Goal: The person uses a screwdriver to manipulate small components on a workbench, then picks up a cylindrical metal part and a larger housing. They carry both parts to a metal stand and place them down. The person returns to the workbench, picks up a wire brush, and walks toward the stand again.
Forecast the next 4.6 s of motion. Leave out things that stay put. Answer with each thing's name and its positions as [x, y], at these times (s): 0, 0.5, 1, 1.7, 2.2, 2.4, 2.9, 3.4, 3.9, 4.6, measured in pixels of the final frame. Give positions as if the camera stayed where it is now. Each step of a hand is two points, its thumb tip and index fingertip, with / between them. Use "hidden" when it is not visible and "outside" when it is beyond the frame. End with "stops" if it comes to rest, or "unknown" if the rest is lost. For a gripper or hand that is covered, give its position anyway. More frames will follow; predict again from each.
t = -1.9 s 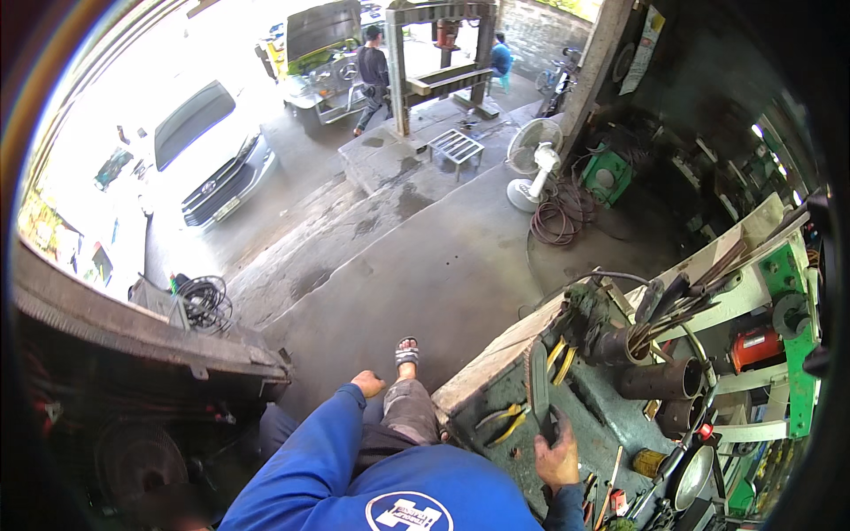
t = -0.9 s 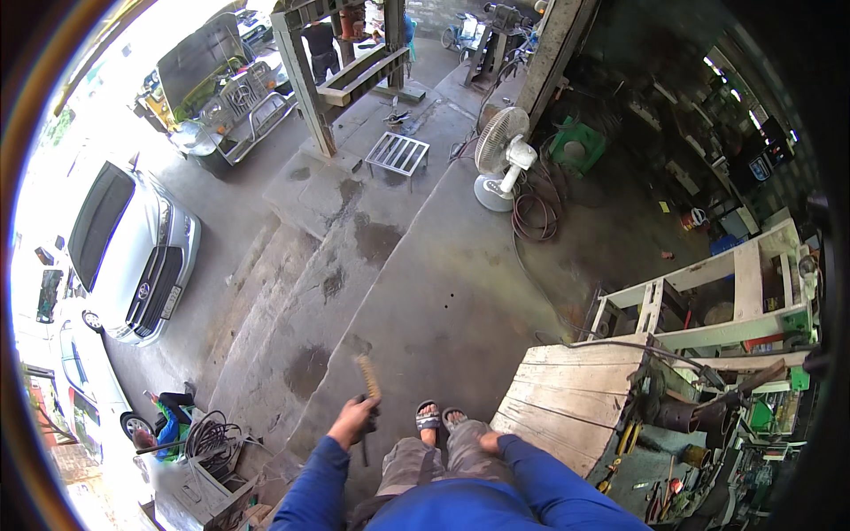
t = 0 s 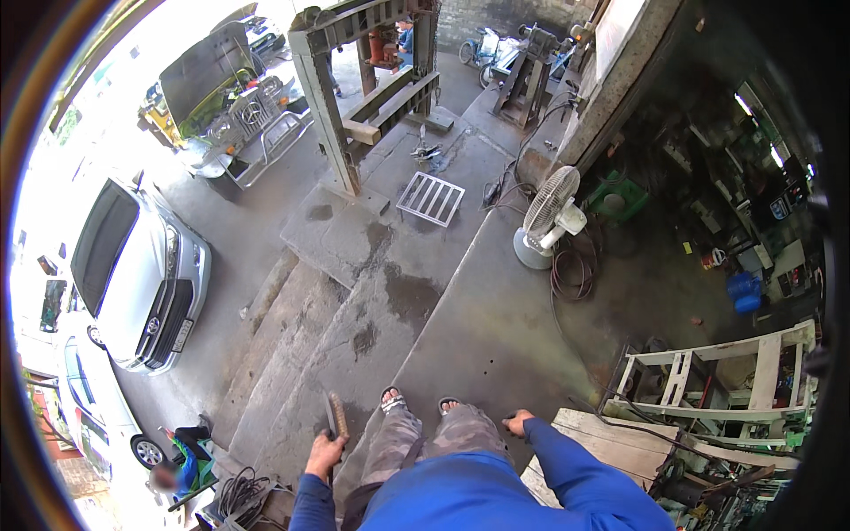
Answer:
wire brush with dark handle: [335, 431] [296, 412] [302, 435] [216, 321] [234, 259] [241, 254] [224, 258] [234, 242] [247, 213] [283, 157]
small dark cylindrical metal part: hidden hidden [394, 311] hidden hidden hidden hidden hidden hidden [295, 217]
left hand: [344, 436]/[333, 437] [307, 416]/[301, 426] [312, 440]/[315, 443] [219, 319]/[219, 323] [235, 263]/[232, 264] [239, 260]/[238, 259] [226, 259]/[224, 264] [233, 244]/[232, 248] [244, 216]/[244, 218] [276, 159]/[279, 160]
right hand: [500, 423]/[503, 425] [499, 390]/[504, 393] [397, 314]/[395, 314] [298, 278]/[300, 279] [295, 297]/[298, 297] [285, 283]/[289, 280] [271, 276]/[273, 277] [267, 271]/[270, 273] [268, 262]/[270, 264] [291, 215]/[294, 222]

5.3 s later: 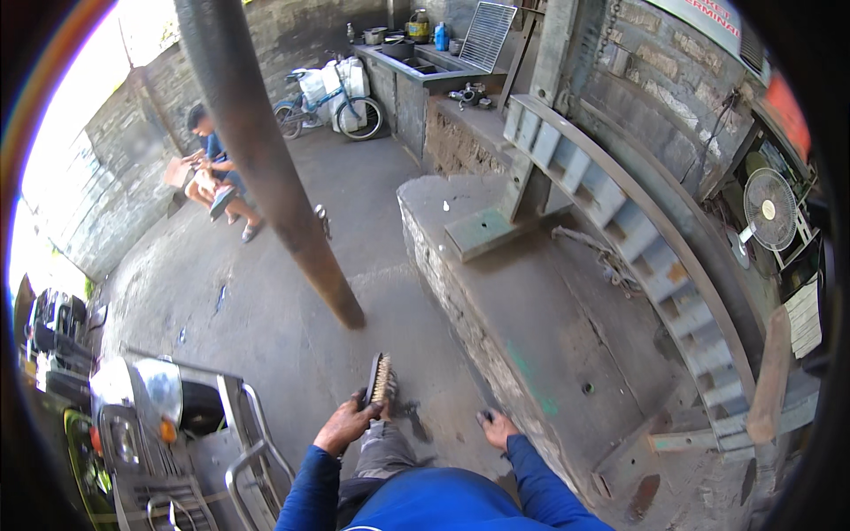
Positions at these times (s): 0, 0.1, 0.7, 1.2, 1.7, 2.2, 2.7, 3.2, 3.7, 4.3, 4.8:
wire brush with dark handle: [377, 389] [371, 338] [397, 187] [391, 169] [327, 215] [328, 186] [308, 183] [336, 168] [385, 136] [443, 105] [454, 90]
small dark cylindrical metal part: [486, 417] [479, 416] [497, 314] [497, 270] [455, 234] [447, 231] [459, 226] [494, 178] [517, 72] [530, 18] [497, 20]
left hand: [378, 404]/[362, 392] [384, 360]/[361, 350] [402, 221]/[389, 224] [389, 195]/[378, 197] [322, 244]/[315, 248] [320, 210]/[313, 213] [300, 204]/[295, 206] [332, 181]/[329, 188] [383, 146]/[385, 150] [433, 117]/[439, 121] [444, 106]/[455, 114]
right hand: [478, 414]/[484, 413] [471, 408]/[475, 410] [489, 313]/[495, 314] [488, 268]/[495, 270] [448, 234]/[454, 236] [442, 233]/[452, 234] [454, 223]/[458, 227] [490, 176]/[495, 178] [519, 74]/[526, 75] [532, 23]/[540, 23] [505, 26]/[512, 27]

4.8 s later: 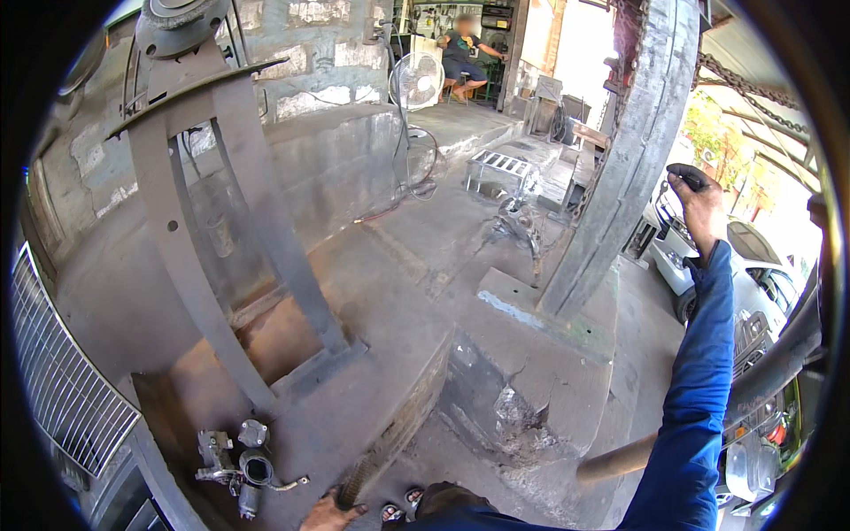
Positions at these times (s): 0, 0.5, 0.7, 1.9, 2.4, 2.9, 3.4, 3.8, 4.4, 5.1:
wire brush with dark handle: [351, 489] [365, 464] [369, 458] [373, 438] [369, 408] [303, 428] [303, 430] [301, 437] hidden hidden
small dark cylindrical metal part: [688, 177] [702, 159] [699, 159] [529, 438] [399, 423] outside outside [309, 460] [503, 151] hidden
left hand: [370, 508]/[344, 488] [374, 485]/[347, 463] [379, 481]/[355, 462] [373, 456]/[357, 443] [388, 423]/[383, 425] [332, 526]/[321, 524] outside [310, 516]/[311, 504] [530, 156]/[510, 155] outside
right hand: [671, 175]/[669, 169] [681, 156]/[679, 149] [679, 156]/[677, 151] [518, 440]/[522, 440] [387, 436]/[383, 431] [340, 436]/[330, 425] [356, 435]/[362, 434] [400, 487]/[405, 476] [529, 419]/[526, 418] [575, 348]/[571, 346]

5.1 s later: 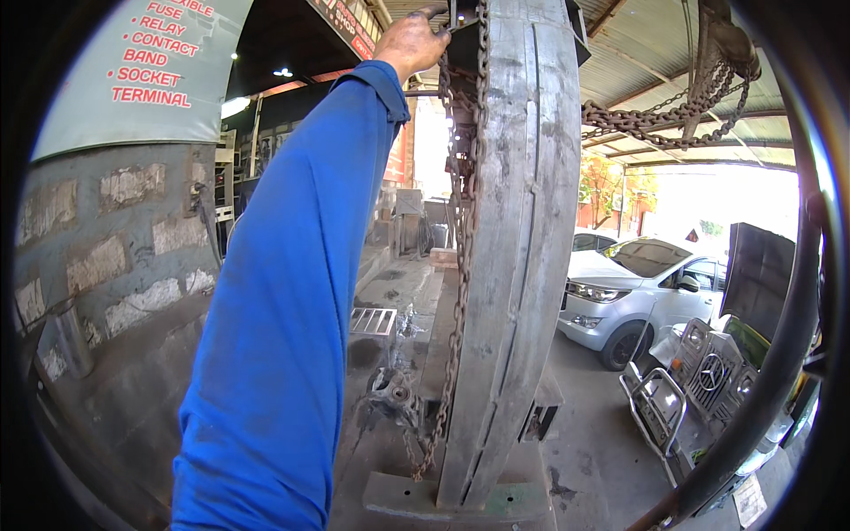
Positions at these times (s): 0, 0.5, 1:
left hand: [447, 32]/[439, 12] [467, 16]/[461, 10] [303, 387]/[289, 365]
right hand: outside/[492, 529] outside/[505, 527] [563, 512]/[563, 504]

